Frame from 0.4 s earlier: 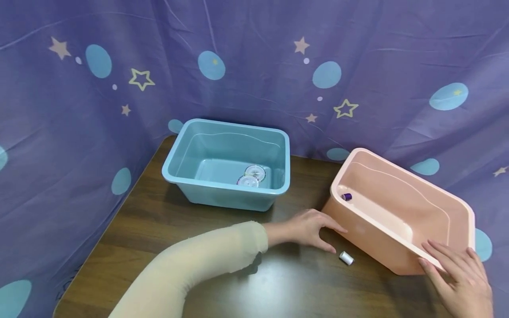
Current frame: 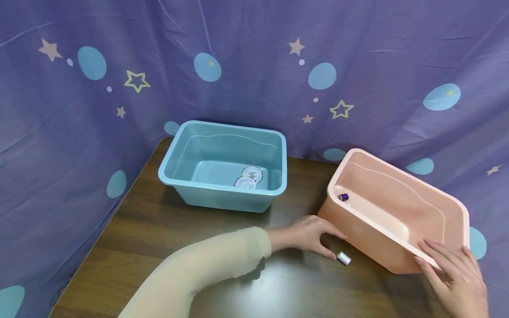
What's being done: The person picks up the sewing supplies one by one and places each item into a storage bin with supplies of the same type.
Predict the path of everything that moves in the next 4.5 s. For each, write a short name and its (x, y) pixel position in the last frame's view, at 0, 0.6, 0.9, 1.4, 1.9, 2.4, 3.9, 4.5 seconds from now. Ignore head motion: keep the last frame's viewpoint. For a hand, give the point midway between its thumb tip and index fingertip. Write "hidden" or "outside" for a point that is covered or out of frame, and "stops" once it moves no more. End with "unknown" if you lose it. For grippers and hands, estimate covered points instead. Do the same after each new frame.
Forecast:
white thread spool: (344, 258) (344, 258) (344, 258) (344, 259) (344, 260) (341, 256) (357, 231) (374, 206)
left hand: (336, 249) (343, 259) (342, 261) (341, 263) (340, 262) (337, 257) (352, 231) (368, 206)

